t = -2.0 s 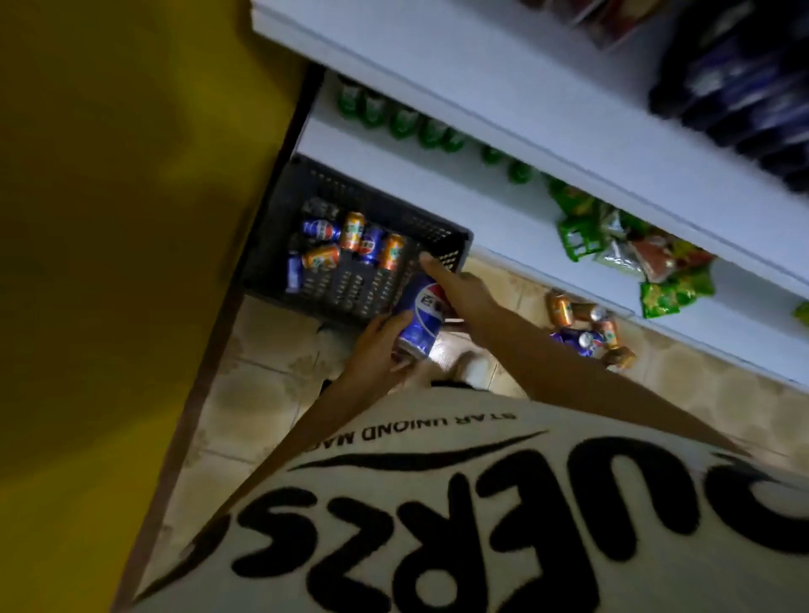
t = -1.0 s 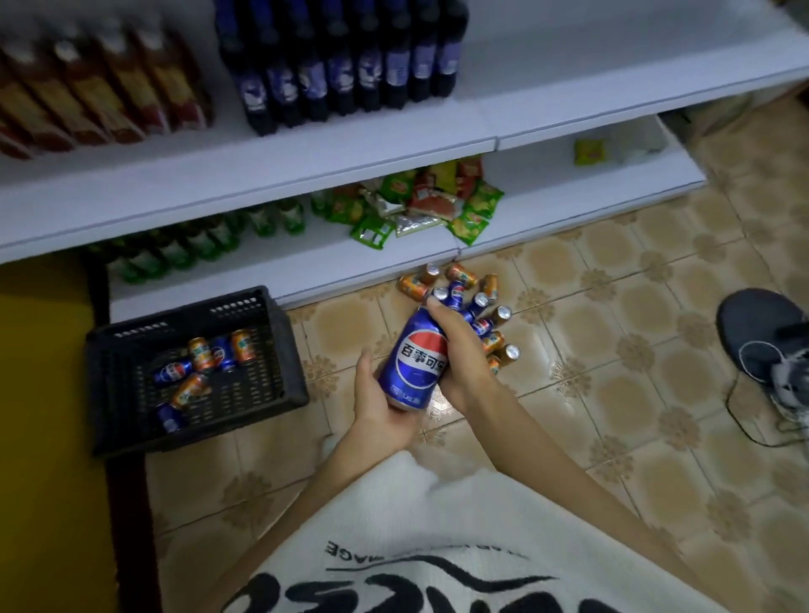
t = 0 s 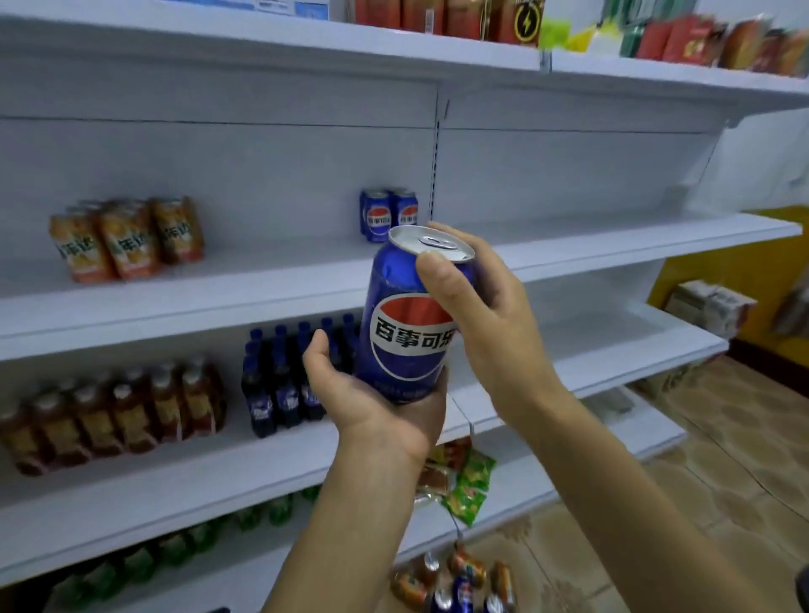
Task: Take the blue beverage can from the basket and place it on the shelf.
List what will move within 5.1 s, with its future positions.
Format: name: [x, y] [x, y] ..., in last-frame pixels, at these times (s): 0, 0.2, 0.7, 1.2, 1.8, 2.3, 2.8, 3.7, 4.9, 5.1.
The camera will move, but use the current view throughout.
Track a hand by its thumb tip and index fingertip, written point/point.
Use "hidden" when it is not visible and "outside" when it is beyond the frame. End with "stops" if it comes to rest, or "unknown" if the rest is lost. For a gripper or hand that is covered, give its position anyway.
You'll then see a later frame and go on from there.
blue Pepsi can: [411, 316] [387, 254] [390, 215] [386, 227] [386, 227] [386, 219] stops
left hand: [334, 320]/[409, 300] [333, 264]/[382, 252] [397, 243]/[383, 223] [393, 247]/[380, 226] [394, 246]/[376, 226] [376, 261]/[354, 225] [280, 541]/[266, 462] outside outside outside
right hand: [422, 265]/[413, 231] [377, 224]/[393, 183] [386, 216]/[380, 194] [382, 221]/[377, 204] [385, 217]/[379, 198] [399, 242]/[392, 206] [372, 449]/[356, 388] outside outside outside

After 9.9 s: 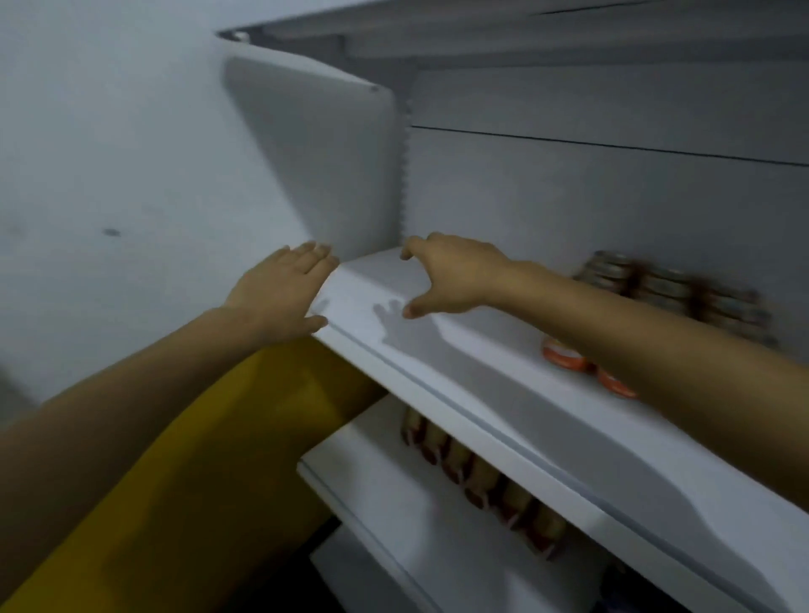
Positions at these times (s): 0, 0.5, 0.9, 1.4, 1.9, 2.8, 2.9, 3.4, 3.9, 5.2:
blue Pepsi can: hidden outside outside outside outside outside outside [218, 528] [144, 565] hidden
left hand: [332, 317]/[337, 250] [169, 546]/[164, 472] outside/[195, 601] outside outside outside outside [169, 594]/[221, 580] [49, 592]/[167, 591] unknown
right hand: [399, 313]/[401, 251] [226, 542]/[228, 485] outside/[286, 600] outside outside outside/[285, 596] outside/[275, 576] [175, 560]/[206, 495] [78, 586]/[154, 518] unknown

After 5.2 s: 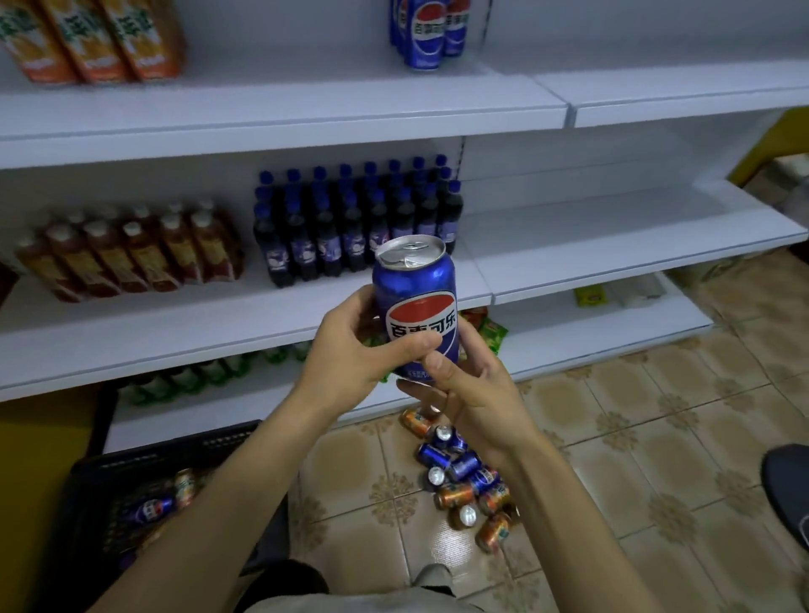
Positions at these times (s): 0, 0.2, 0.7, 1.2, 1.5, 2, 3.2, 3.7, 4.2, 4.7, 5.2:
blue Pepsi can: [416, 307] [462, 280] [514, 151] [493, 7] [485, 23] [465, 24] [474, 12] [474, 12] hidden hidden hidden
left hand: [437, 345]/[423, 298] [494, 316]/[470, 263] [529, 182]/[516, 120] [462, 45]/outside [450, 20]/outside [442, 32]/outside [384, 85]/[373, 10] [214, 315]/[172, 249] [47, 570]/outside [41, 601]/outside [160, 489]/[149, 514]
right hand: [418, 359]/[420, 313] [477, 337]/[487, 280] [501, 164]/[522, 49] outside [481, 18]/outside [461, 15]/outside [471, 99]/[458, 30] [347, 278]/[303, 206] [178, 510]/[138, 455] [133, 511]/[114, 477] [184, 461]/[160, 462]

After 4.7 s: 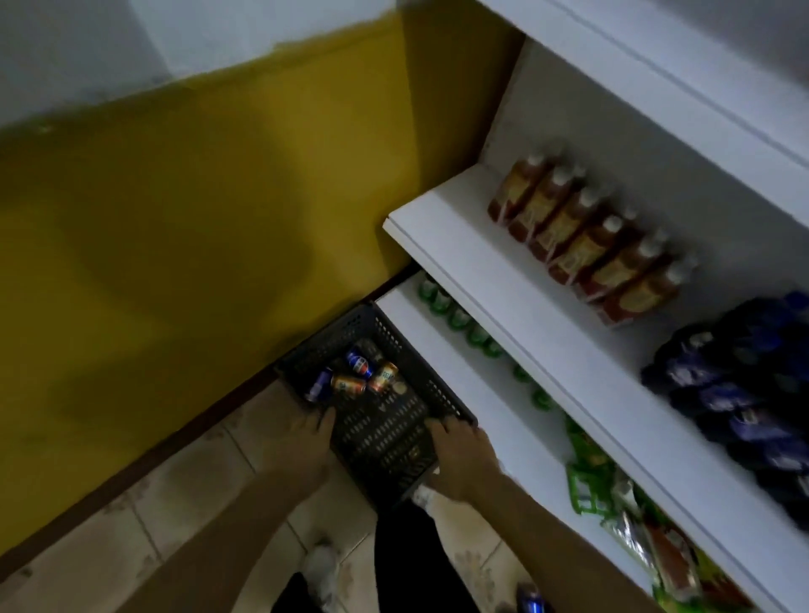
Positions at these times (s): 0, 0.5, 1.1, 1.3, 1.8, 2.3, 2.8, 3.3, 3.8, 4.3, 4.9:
orange Mirinda can: [383, 378] [383, 378] [378, 380] [378, 380] [386, 406] [403, 405] [436, 380] [499, 256] hidden hidden hidden
left hand: [333, 455]/[330, 397] [396, 398]/[372, 396] [381, 388]/[378, 389] [380, 387]/[380, 386] [377, 394]/[376, 404] [384, 388]/[388, 400] [394, 348]/[412, 368] [438, 232]/[505, 262] outside outside outside
right hand: [421, 476]/[427, 421] [422, 396]/[408, 373] [388, 380]/[377, 364] [389, 381]/[379, 365] [385, 415]/[388, 403] [413, 374]/[410, 391] [442, 349]/[445, 359] [469, 209]/[476, 195] unknown

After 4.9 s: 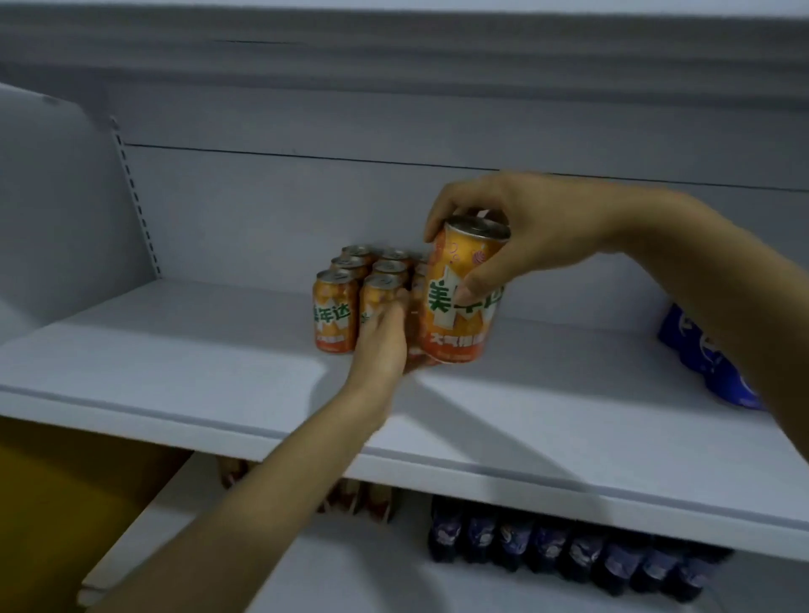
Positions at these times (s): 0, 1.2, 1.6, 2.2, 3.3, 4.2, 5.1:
right hand: [456, 292]/[430, 240] [470, 296]/[465, 263] [463, 271]/[458, 236] [149, 316]/[115, 253] outside outside outside

